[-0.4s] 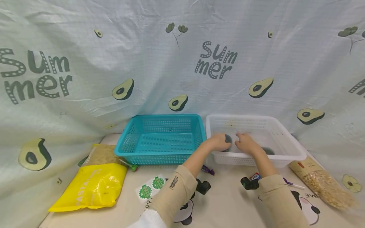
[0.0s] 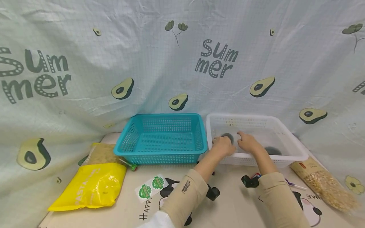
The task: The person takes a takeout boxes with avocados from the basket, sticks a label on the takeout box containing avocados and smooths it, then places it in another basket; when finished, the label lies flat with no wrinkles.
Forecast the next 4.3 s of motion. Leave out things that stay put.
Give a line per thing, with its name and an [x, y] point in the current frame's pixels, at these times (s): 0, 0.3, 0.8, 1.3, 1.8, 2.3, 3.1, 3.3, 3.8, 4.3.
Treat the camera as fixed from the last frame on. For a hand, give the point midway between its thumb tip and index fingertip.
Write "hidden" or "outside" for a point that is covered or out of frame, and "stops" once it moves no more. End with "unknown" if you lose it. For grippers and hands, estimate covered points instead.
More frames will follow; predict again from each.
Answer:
clear takeout box with avocado: [229, 138] [232, 138] [233, 128] [214, 157] [189, 182] [188, 185] stops
white label backing sheet: [151, 187] [151, 187] [151, 187] [151, 187] [151, 187] [156, 185] [151, 188] [152, 183] [160, 191] [167, 176]
round green sticker: [158, 182] [158, 182] [158, 182] [158, 182] [158, 182] [158, 182] [152, 183] [155, 178] [166, 184] [175, 174]
round green sticker: [145, 191] [145, 191] [145, 191] [145, 191] [145, 191] [145, 194] [145, 199] [145, 193] [151, 201] [158, 179]
left hand: [226, 143] [228, 146] [226, 131] [200, 166] [177, 194] [162, 181] [151, 180] [152, 177] [160, 188] [154, 175]
right hand: [236, 136] [238, 133] [241, 124] [227, 154] [202, 180] [205, 175] [208, 175] [206, 174] [170, 179] [178, 173]

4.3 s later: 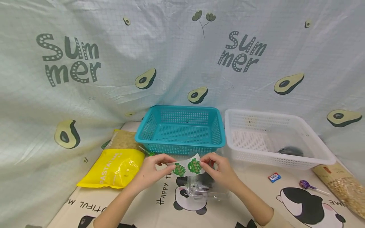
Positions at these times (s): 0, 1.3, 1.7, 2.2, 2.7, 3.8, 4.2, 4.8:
white label backing sheet: [187, 167] [162, 166] [162, 171] stops
round green sticker: [194, 166] [215, 162] [216, 162] [210, 162] [209, 164] [207, 169] stops
round green sticker: [179, 169] [157, 168] [157, 174] stops
left hand: [174, 165] [148, 163] [146, 170] [186, 161] [203, 161] [204, 179] [199, 182] [194, 185]
right hand: [198, 165] [218, 161] [220, 162] [213, 161] [211, 164] [207, 174] [213, 175] [218, 183]

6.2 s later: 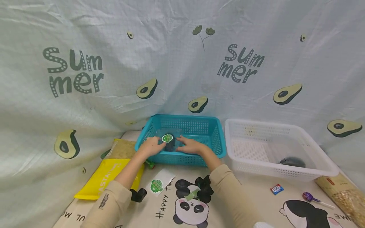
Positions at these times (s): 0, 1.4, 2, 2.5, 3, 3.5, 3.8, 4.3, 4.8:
clear takeout box with avocado: [289, 154] [291, 155] [265, 152] [259, 148] [248, 134] [213, 181] [206, 190] [204, 186] [204, 187]
left hand: [161, 141] [256, 151] [252, 151] [250, 149] [236, 143] [197, 194] [191, 201] [189, 195] [175, 181]
right hand: [174, 142] [294, 147] [266, 149] [262, 144] [259, 138] [227, 183] [219, 191] [215, 186] [220, 182]

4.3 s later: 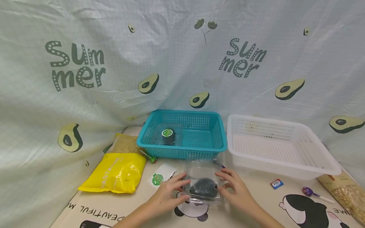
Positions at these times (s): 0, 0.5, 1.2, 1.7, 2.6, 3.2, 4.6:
white label backing sheet: [162, 175] [162, 175] [162, 174] [171, 170] [198, 166] [197, 171] [159, 176]
round green sticker: [158, 179] [158, 180] [157, 180] [168, 173] [199, 172] [200, 172] [210, 169]
left hand: [188, 188] [175, 175] [157, 175] [168, 169] [197, 170] [188, 168] [153, 168]
right hand: [214, 181] [219, 176] [222, 176] [220, 172] [202, 170] [203, 170] [214, 170]

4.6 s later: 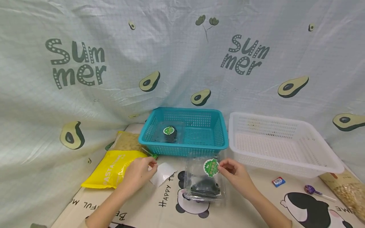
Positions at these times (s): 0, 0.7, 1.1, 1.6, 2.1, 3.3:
clear takeout box with avocado: [205, 179] [205, 179] [205, 179] [205, 179] [205, 179] [208, 166]
round green sticker: [212, 167] [207, 168] [206, 167] [204, 169] [203, 170] [206, 158]
left hand: [155, 166] [199, 163] [198, 165] [197, 165] [197, 178] [189, 182]
right hand: [215, 168] [211, 168] [209, 166] [208, 168] [205, 176] [220, 179]

